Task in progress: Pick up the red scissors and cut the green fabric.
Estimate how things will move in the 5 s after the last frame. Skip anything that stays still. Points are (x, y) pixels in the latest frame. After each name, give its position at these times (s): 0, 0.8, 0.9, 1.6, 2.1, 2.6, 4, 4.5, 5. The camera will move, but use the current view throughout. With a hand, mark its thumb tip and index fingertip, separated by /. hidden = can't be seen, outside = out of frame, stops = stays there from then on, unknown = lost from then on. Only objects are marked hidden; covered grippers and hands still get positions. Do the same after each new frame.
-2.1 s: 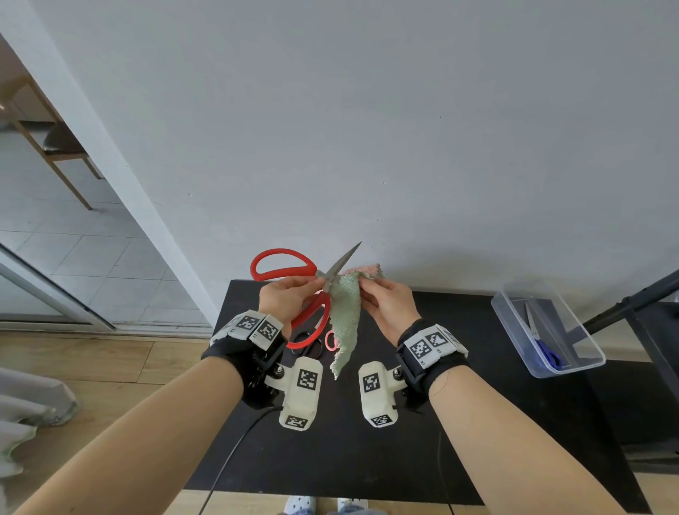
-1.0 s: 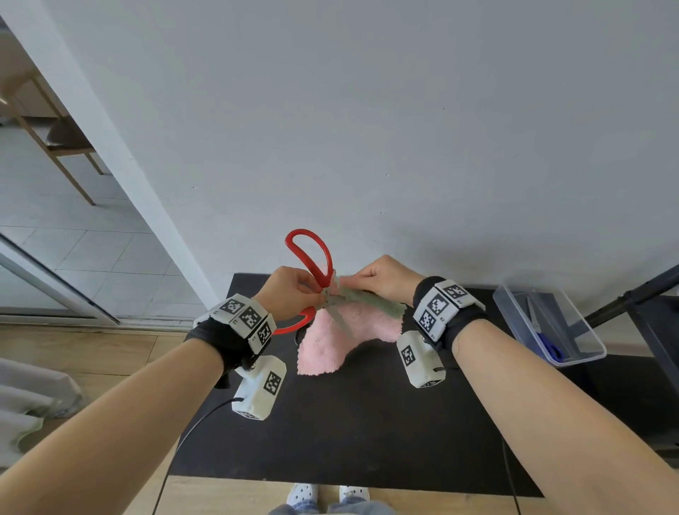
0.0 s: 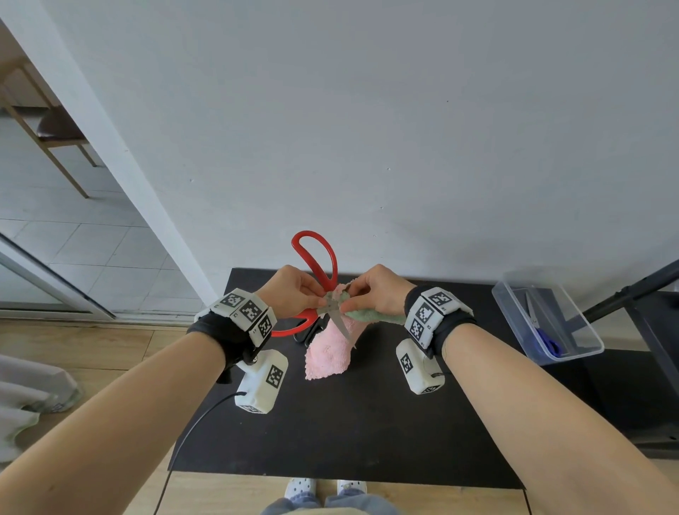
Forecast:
red-handled scissors: (327, 296) (323, 294) (322, 294) (312, 296) (297, 295) (305, 284) (310, 292) (343, 302) (425, 314)
green and pink cloth: (337, 340) (333, 331) (333, 331) (346, 339) (355, 345) (364, 330) stops
left hand: (325, 301)/(327, 301) (322, 298)/(323, 297) (322, 299)/(323, 299) (310, 298)/(310, 297) (302, 293)/(303, 297) (310, 282)/(315, 290) (295, 284)/(308, 279) (330, 297)/(342, 290) (391, 310)/(398, 304)
right hand: (338, 309)/(342, 307) (333, 289)/(339, 298) (333, 292)/(337, 298) (356, 306)/(363, 308) (362, 305)/(368, 299) (337, 296)/(334, 270) (325, 301)/(323, 294) (330, 327)/(352, 284) (415, 337)/(435, 300)

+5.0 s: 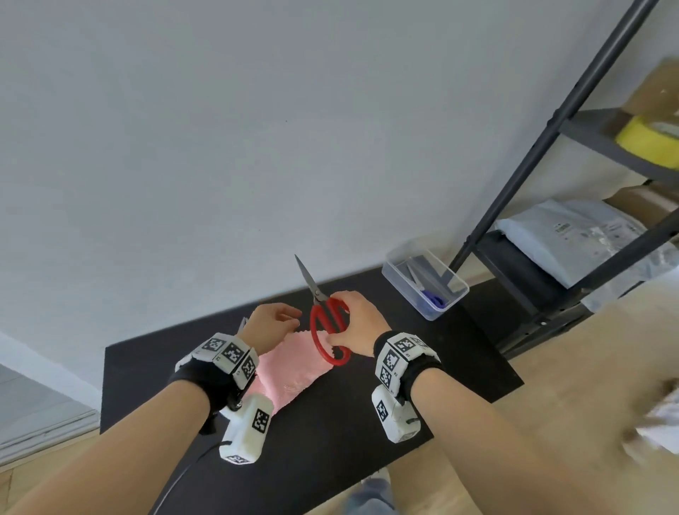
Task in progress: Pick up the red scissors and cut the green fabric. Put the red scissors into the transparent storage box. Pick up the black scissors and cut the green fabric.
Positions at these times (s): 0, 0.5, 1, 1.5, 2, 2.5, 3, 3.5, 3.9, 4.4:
red-handled scissors: (326, 313) (420, 282) stops
black-handled scissors: (230, 359) (230, 359) (230, 359) (230, 359) (230, 359) (230, 359) (230, 359) (231, 359) (231, 361) (217, 346)
left hand: (295, 321)/(300, 313) (376, 303)/(379, 300) (385, 305)/(385, 307) (380, 309)/(381, 311) (353, 308)/(356, 309) (254, 350)/(263, 345) (190, 388)/(196, 380) (206, 380)/(204, 375) (210, 384)/(209, 385) (197, 375)/(192, 372)
right hand: (323, 337)/(330, 297) (419, 297)/(418, 272) (426, 285)/(425, 283) (423, 286)/(425, 276) (412, 275)/(411, 271) (320, 318)/(319, 310) (245, 356)/(248, 351) (238, 358)/(240, 358) (239, 358)/(241, 357) (224, 356)/(223, 348)

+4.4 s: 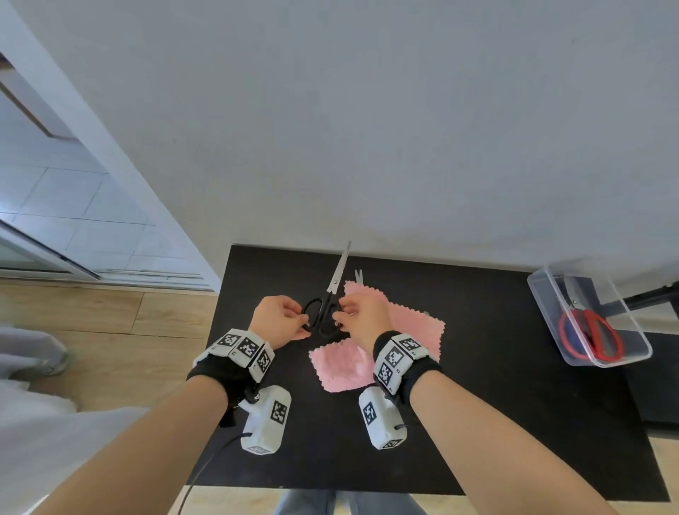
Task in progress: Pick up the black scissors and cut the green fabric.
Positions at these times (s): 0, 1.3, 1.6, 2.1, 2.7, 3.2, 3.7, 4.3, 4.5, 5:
green and pink cloth: (387, 327) (387, 327) (387, 327) (389, 338) (388, 343) (409, 331) (407, 347) (408, 345) stops
black-handled scissors: (330, 297) (366, 302) (358, 307) (376, 314) (390, 316) (410, 301) (410, 304) (409, 300) (411, 299) (402, 288)
left hand: (306, 319)/(303, 314) (365, 299)/(364, 296) (356, 302)/(354, 302) (376, 310)/(374, 309) (391, 316)/(388, 316) (413, 302)/(411, 300) (416, 303)/(412, 300) (411, 299)/(406, 292) (413, 295)/(410, 290) (403, 284)/(404, 282)
right hand: (336, 313)/(335, 302) (381, 333)/(374, 318) (384, 333)/(382, 322) (440, 321)/(439, 311) (432, 326)/(433, 327) (439, 291)/(438, 290) (421, 308)/(414, 295) (423, 304)/(416, 304) (428, 303)/(420, 299) (442, 305)/(434, 301)

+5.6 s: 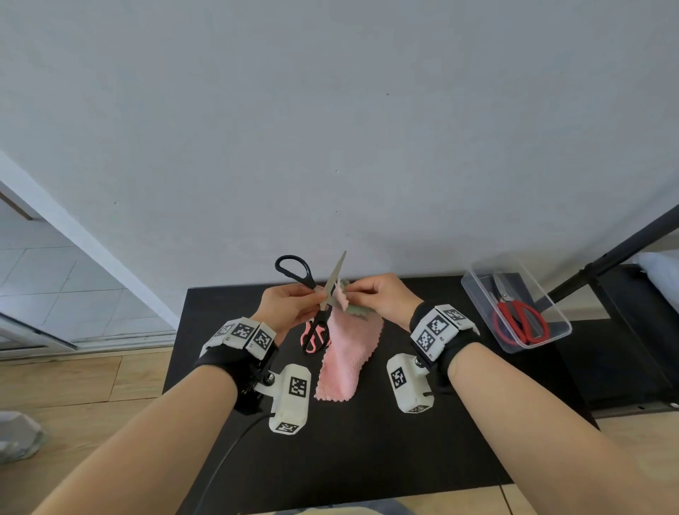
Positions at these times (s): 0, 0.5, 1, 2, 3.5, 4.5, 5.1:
green and pink cloth: (349, 340) (347, 347) (356, 352) (330, 331) (366, 323) (365, 315) (360, 322)
black-handled scissors: (324, 297) (328, 296) (327, 297) (321, 283) (316, 284) (327, 289) (336, 294)
left hand: (324, 294)/(323, 292) (331, 296)/(328, 293) (328, 296)/(327, 293) (321, 280)/(321, 282) (314, 283)/(315, 281) (324, 289)/(323, 288) (340, 300)/(339, 297)
right hand: (343, 297)/(339, 289) (335, 300)/(334, 300) (347, 308)/(347, 310) (335, 285)/(327, 284) (360, 291)/(354, 288) (371, 284)/(367, 287) (343, 294)/(340, 290)

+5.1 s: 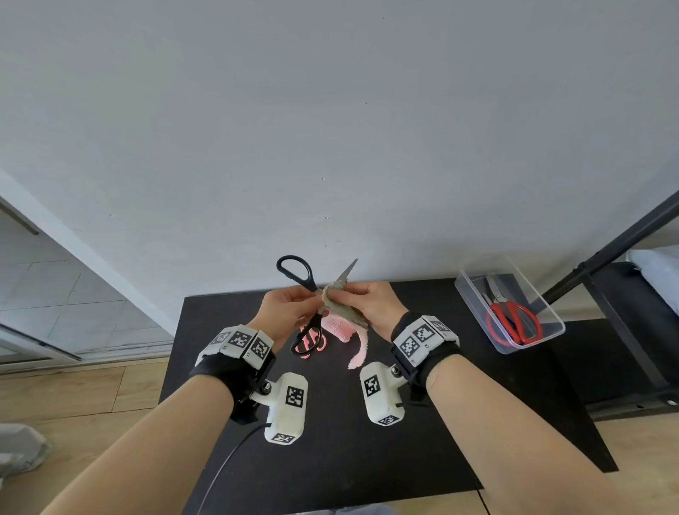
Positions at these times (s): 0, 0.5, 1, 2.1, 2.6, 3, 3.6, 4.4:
green and pink cloth: (345, 322) (340, 324) (353, 321) (334, 346) (345, 351) (351, 345) (321, 347) (332, 355)
black-handled scissors: (321, 294) (318, 298) (320, 305) (305, 328) (306, 332) (300, 329) (304, 325) (309, 331)
left hand: (325, 301)/(324, 298) (320, 300)/(319, 296) (321, 307)/(318, 305) (307, 329)/(303, 328) (306, 332)/(302, 331) (299, 328)/(296, 329) (307, 323)/(302, 321) (311, 328)/(307, 327)
right hand: (327, 294)/(326, 291) (330, 287)/(328, 293) (353, 284)/(352, 288) (319, 329)/(318, 324) (331, 330)/(331, 329) (347, 324)/(348, 324) (309, 332)/(314, 325) (333, 334)/(334, 332)

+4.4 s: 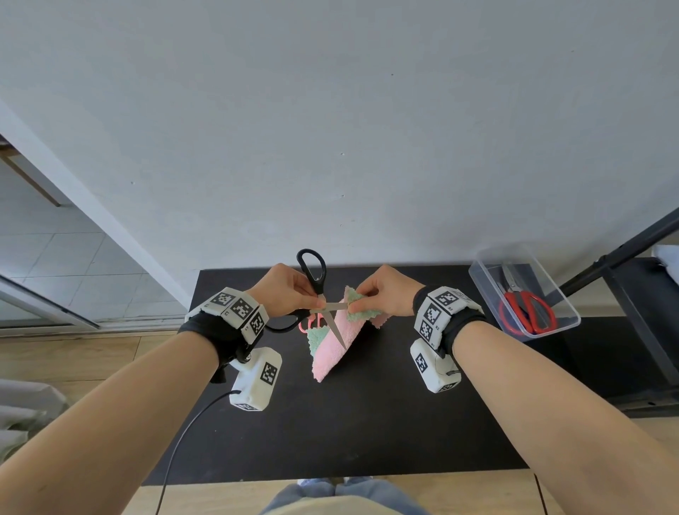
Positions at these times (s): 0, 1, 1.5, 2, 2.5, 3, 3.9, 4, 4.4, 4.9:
green and pink cloth: (344, 330) (352, 300) (336, 303) (337, 303) (340, 304) (355, 293) (345, 312) (351, 307) (328, 327) (342, 324)
black-handled scissors: (323, 306) (313, 281) (318, 276) (317, 277) (318, 285) (307, 294) (315, 294) (310, 296) (315, 300) (315, 303)
left hand: (324, 303)/(321, 302) (311, 276)/(307, 278) (319, 276)/(315, 275) (317, 276)/(313, 275) (319, 284)/(315, 284) (305, 290)/(302, 291) (317, 291)/(314, 292) (312, 292)/(310, 294) (318, 300)/(311, 299) (313, 301)/(308, 299)
right hand: (345, 311)/(347, 309) (354, 268)/(347, 274) (327, 274)/(327, 273) (334, 264)/(334, 268) (343, 270)/(341, 274) (360, 254)/(361, 264) (345, 270)/(344, 277) (352, 267)/(354, 277) (321, 306)/(321, 300) (338, 301)/(341, 304)

